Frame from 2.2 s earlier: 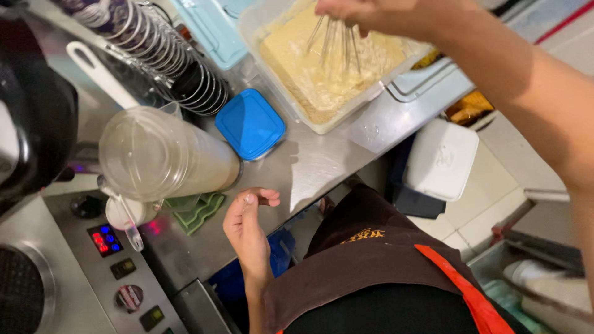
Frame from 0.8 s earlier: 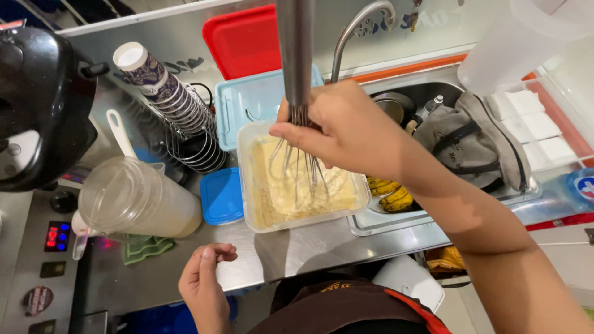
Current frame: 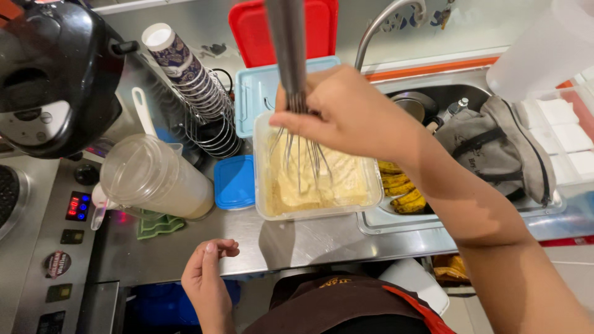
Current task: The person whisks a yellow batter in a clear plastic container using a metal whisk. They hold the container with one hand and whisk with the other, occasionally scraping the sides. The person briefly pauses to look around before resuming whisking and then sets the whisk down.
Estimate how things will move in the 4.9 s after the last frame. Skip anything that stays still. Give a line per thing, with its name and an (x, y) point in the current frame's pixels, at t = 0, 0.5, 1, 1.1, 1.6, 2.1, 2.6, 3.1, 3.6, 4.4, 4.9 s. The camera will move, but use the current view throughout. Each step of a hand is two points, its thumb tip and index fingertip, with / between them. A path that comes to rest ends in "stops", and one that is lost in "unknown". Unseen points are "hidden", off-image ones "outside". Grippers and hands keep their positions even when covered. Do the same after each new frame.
metal whisk: (296, 100) (293, 110) (286, 137) (292, 127) (300, 115) (305, 121) (313, 110) (313, 104) (311, 92) (296, 88) (315, 106)
left hand: (211, 246)/(228, 246) (217, 245)/(234, 245) (224, 235)/(240, 238) (220, 238)/(236, 240) (205, 257)/(221, 258) (213, 264)/(228, 265) (212, 269)/(226, 270) (216, 267)/(231, 269) (216, 274)/(231, 275) (228, 267)/(242, 268) (218, 266)/(233, 266)
right hand: (282, 134)/(296, 131) (289, 121)/(299, 120) (264, 153)/(276, 152) (269, 147)/(278, 147) (287, 135)/(289, 136) (290, 137)/(291, 140) (297, 121)/(305, 125) (300, 110)/(304, 113) (297, 95)/(301, 102) (281, 97)/(286, 102) (291, 109)/(292, 122)

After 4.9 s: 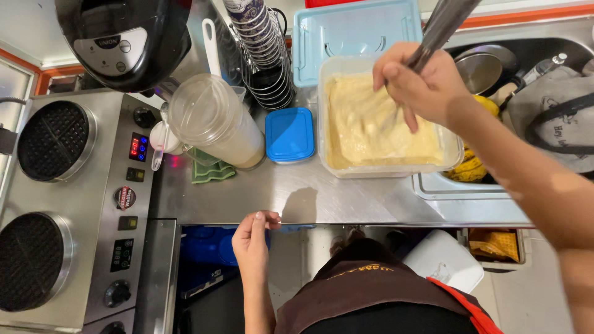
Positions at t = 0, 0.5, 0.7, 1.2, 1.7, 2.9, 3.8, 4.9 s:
metal whisk: (418, 61) (412, 68) (389, 74) (401, 28) (326, 57) (394, 64) (390, 87) (364, 69)
clear plastic batter container: (388, 118) (388, 118) (388, 118) (388, 118) (355, 121) (359, 122) (366, 119) (363, 123)
left hand: (260, 214)/(273, 216) (305, 168)/(306, 162) (390, 126)/(367, 78) (419, 35)/(407, 17) (343, 47)/(349, 47) (422, 39)/(412, 67) (425, 52)/(411, 85) (407, 61)/(377, 90)
right hand: (386, 60)/(381, 77) (383, 90)/(369, 96) (384, 83)/(362, 65) (445, 24)/(437, 19) (428, 131)/(421, 116) (429, 124)/(421, 120) (433, 122)/(424, 115) (427, 118)/(418, 110)

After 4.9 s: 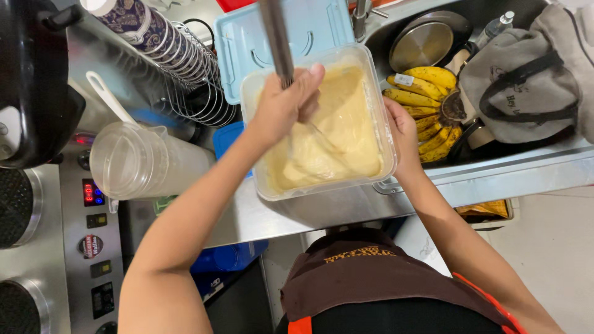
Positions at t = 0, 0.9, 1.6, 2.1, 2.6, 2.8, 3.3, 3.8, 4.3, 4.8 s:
metal whisk: (287, 82) (388, 94) (269, 10) (221, 53) (207, 74) (275, 53) (204, 141) (189, 158) (211, 202) (213, 78)
clear plastic batter container: (320, 123) (316, 120) (329, 115) (329, 109) (328, 108) (327, 107) (326, 108) (327, 107) (322, 104) (321, 109)
left hand: (329, 64)/(309, 99) (411, 85)/(392, 113) outside/(278, 19) (222, 33)/(232, 63) (229, 54)/(237, 83) (291, 21)/(277, 53) (212, 103)/(225, 142) (180, 125)/(221, 142) (213, 160)/(235, 169) (241, 64)/(242, 95)
right hand: (380, 107)/(369, 100) (378, 112)/(372, 111) (390, 103)/(380, 94) (389, 98)/(379, 94) (390, 97)/(378, 94) (391, 95)/(379, 93) (387, 95)/(377, 94) (391, 94)/(379, 91) (392, 90)/(378, 87) (386, 95)/(373, 92)

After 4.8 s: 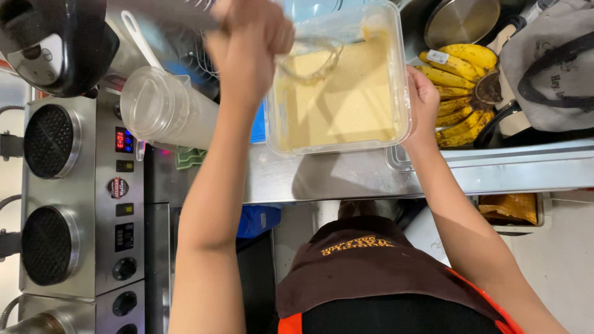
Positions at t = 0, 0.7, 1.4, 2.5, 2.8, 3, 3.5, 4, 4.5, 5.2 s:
metal whisk: (227, 23) (284, 92) outside (310, 26) (288, 34) (308, 58) (297, 55) (307, 60) (294, 51) outside
clear plastic batter container: (337, 82) (338, 78) (345, 84) (338, 98) stops
left hand: (255, 10)/(255, 47) (287, 58)/(299, 96) outside/(305, 23) (337, 22)/(320, 52) (318, 20)/(312, 44) (327, 69)/(318, 57) (334, 65)/(320, 58) (329, 48)/(300, 63) (306, 24)/(282, 49) outside/(279, 7)

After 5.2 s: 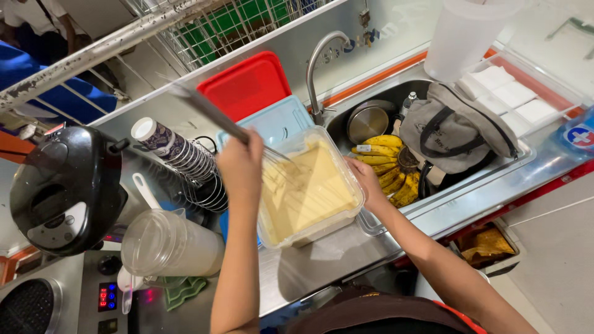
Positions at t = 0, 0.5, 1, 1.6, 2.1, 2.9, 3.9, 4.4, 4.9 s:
metal whisk: (246, 139) (262, 146) (269, 147) (261, 120) (290, 148) (287, 153) (278, 168) (284, 156) (249, 130)
left hand: (255, 131)/(252, 146) (262, 131)/(259, 149) (275, 133)/(270, 145) (284, 121)/(280, 133) (297, 140)/(292, 153) (297, 155)/(287, 167) (279, 148)/(283, 156) (292, 131)/(296, 154) (259, 113)/(262, 139)

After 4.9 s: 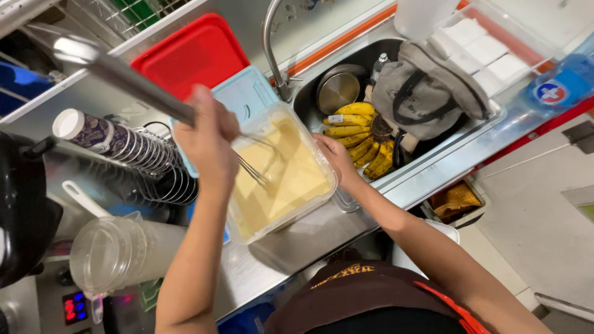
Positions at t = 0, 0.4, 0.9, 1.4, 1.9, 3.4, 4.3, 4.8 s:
metal whisk: (193, 118) (199, 123) (148, 154) (137, 179) (187, 146) (223, 140) (234, 148) (235, 142)
clear plastic batter container: (271, 173) (270, 173) (272, 161) (269, 160) (267, 161) (265, 168) (265, 177) (269, 172)
left hand: (202, 96)/(212, 127) (207, 104)/(216, 133) (175, 135)/(191, 166) (174, 144)/(188, 168) (179, 121)/(188, 145) (232, 112)/(233, 138) (254, 135)/(251, 155) (252, 134)/(259, 150)

